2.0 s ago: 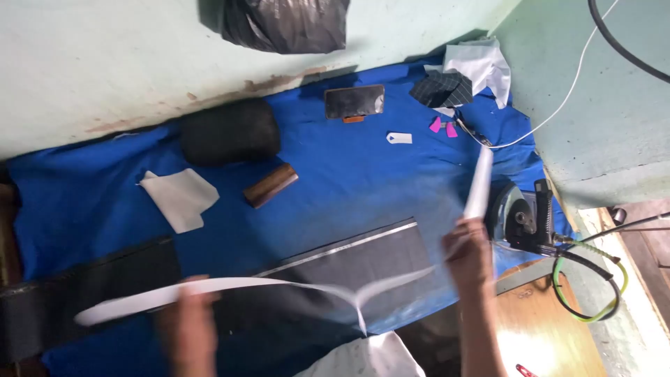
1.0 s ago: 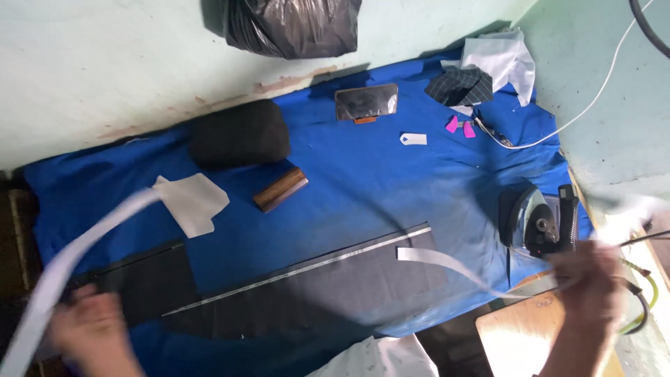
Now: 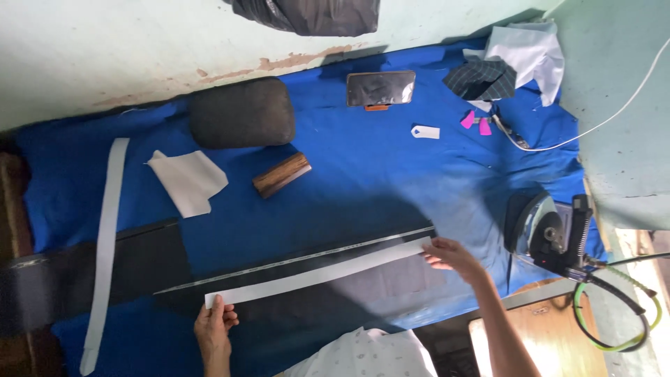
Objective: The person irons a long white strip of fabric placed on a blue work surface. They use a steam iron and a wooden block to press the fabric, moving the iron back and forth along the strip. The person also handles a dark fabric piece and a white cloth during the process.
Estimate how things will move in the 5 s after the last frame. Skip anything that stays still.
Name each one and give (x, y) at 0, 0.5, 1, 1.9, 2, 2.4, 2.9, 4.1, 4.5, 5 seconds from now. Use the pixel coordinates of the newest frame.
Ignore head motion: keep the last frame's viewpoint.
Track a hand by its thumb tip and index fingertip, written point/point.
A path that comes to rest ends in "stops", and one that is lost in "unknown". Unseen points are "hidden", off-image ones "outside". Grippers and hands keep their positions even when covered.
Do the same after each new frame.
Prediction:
left hand: (218, 296)/(227, 300) (217, 289)/(214, 297) (220, 289)/(222, 296) (213, 289)/(207, 302) (212, 293)/(207, 306) (213, 290)/(209, 301) (253, 288)/(242, 281) (355, 288)/(360, 269) stops

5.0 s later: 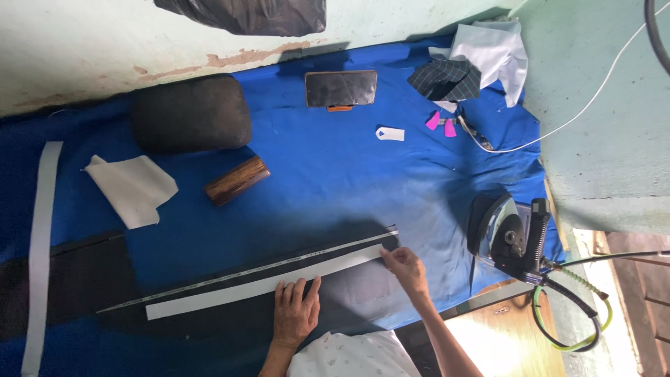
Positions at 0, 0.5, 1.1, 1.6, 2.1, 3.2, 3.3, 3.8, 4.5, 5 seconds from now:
steam iron: (515, 237) (512, 236) (477, 254) (367, 263) (369, 262) (374, 260) (374, 260) (373, 258) (381, 257) (402, 253)
left hand: (316, 296)/(318, 279) (316, 294)/(318, 277) (316, 296)/(320, 278) (316, 294)/(320, 277) (279, 306)/(277, 289) (158, 316)/(137, 316) (158, 314)/(133, 316) (271, 303)/(269, 286) (258, 304)/(256, 288) (259, 305)/(256, 288)
right hand: (382, 250)/(388, 262) (516, 218)/(532, 229) (466, 245)/(472, 257) (359, 289)/(375, 277) (374, 281)/(376, 276) (377, 281)/(376, 271) (376, 280)/(380, 275) (379, 278)/(382, 272) (391, 274)/(389, 272) (412, 268)/(395, 260)

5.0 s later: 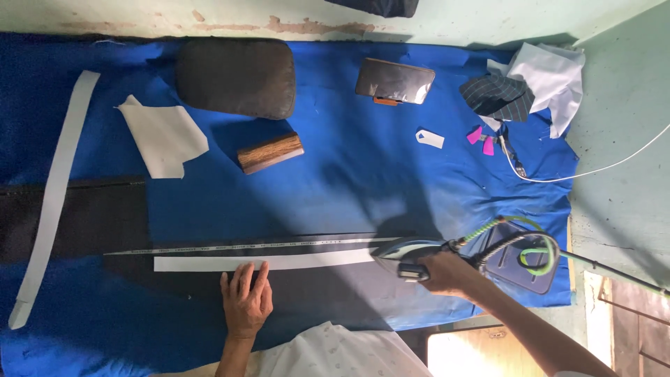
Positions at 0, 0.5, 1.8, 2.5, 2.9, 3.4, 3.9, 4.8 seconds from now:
steam iron: (412, 260) (343, 270) (351, 266) (350, 267) (362, 264) (387, 262) (343, 274) (291, 266)
left hand: (265, 282)/(266, 265) (261, 282)/(263, 266) (184, 289)/(171, 275) (180, 291)/(169, 278) (184, 290)/(172, 277) (183, 291)/(172, 278) (180, 291)/(168, 278) (178, 288)/(168, 274)
right hand: (424, 277)/(407, 265) (343, 291)/(352, 283) (353, 288)/(363, 283) (357, 287)/(364, 286) (374, 286)/(375, 281) (396, 279)/(395, 276) (330, 298)/(338, 283) (305, 294)/(304, 291)

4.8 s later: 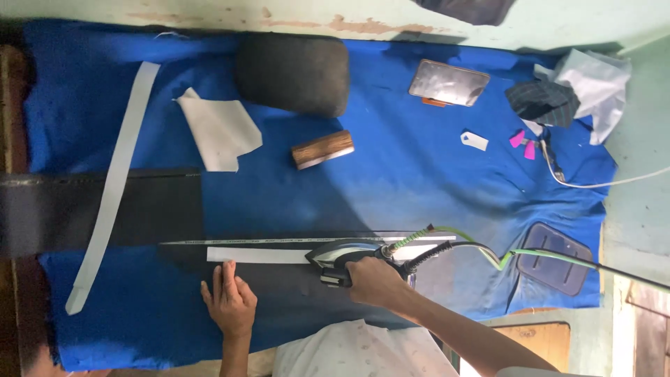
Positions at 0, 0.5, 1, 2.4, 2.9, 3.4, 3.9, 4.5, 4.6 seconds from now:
steam iron: (348, 262) (349, 266) (348, 267) (370, 268) (425, 265) (304, 264) (298, 262) (291, 262) (291, 261)
left hand: (236, 278)/(227, 264) (255, 284)/(257, 268) (244, 274)/(237, 254) (231, 274)/(229, 259) (231, 275)/(227, 258) (228, 269)/(227, 256) (225, 276)/(227, 266) (225, 278)/(220, 259) (202, 273)/(197, 255)
right hand: (362, 289)/(360, 286) (353, 290)/(359, 288) (348, 288)/(359, 288) (364, 291)/(373, 282) (429, 281)/(428, 277) (309, 288)/(311, 286) (301, 285)/(302, 281) (295, 289)/(300, 284) (287, 291)/(300, 282)

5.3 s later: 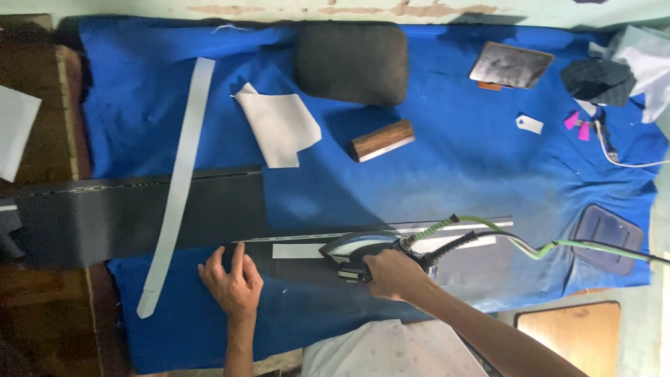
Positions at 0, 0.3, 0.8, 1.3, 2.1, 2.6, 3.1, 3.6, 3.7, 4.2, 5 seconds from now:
steam iron: (364, 256) (365, 259) (374, 287) (375, 285) (377, 282) (377, 283) (369, 269) (375, 264) (379, 263) (393, 260) (369, 260)
left hand: (243, 257)/(240, 245) (242, 260)/(239, 248) (244, 267)/(241, 256) (379, 312)/(369, 293) (391, 292)/(378, 279) (386, 295)/(387, 284) (315, 295)/(312, 280) (272, 275)/(280, 261) (271, 273)/(281, 261) (269, 269)/(277, 256) (268, 266)/(279, 255)
right hand: (376, 282)/(380, 280) (364, 285)/(374, 276) (382, 274)/(356, 260) (378, 271)/(356, 273) (374, 270)/(359, 273) (368, 271)/(390, 284) (351, 297)/(376, 282) (372, 295)/(381, 288) (382, 293)/(387, 289) (383, 292)/(409, 284) (369, 289)/(374, 285)

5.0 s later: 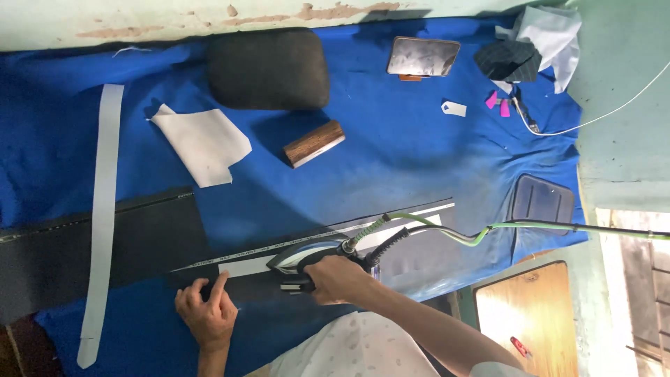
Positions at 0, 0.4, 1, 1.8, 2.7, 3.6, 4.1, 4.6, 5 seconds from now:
steam iron: (314, 264) (356, 256) (374, 250) (284, 276) (236, 272) (261, 260) (225, 268) (218, 280) (220, 282)
wooden block: (314, 143) (314, 143) (314, 143) (314, 143) (314, 143) (319, 138) (154, 229) (159, 339) (156, 337)
left hand: (215, 288)/(225, 275) (218, 288)/(229, 275) (214, 286)/(228, 277) (204, 290)/(220, 273) (149, 261)/(154, 250) (324, 160)/(324, 119) (161, 244)/(124, 213) (177, 345)/(133, 337) (168, 335)/(124, 327)
right hand: (317, 292)/(321, 287) (355, 281)/(357, 270) (380, 278)/(381, 266) (280, 301)/(290, 296) (233, 304)/(238, 295) (231, 293)/(233, 289) (225, 296)/(230, 289) (212, 300)/(223, 290) (206, 304)/(217, 292)

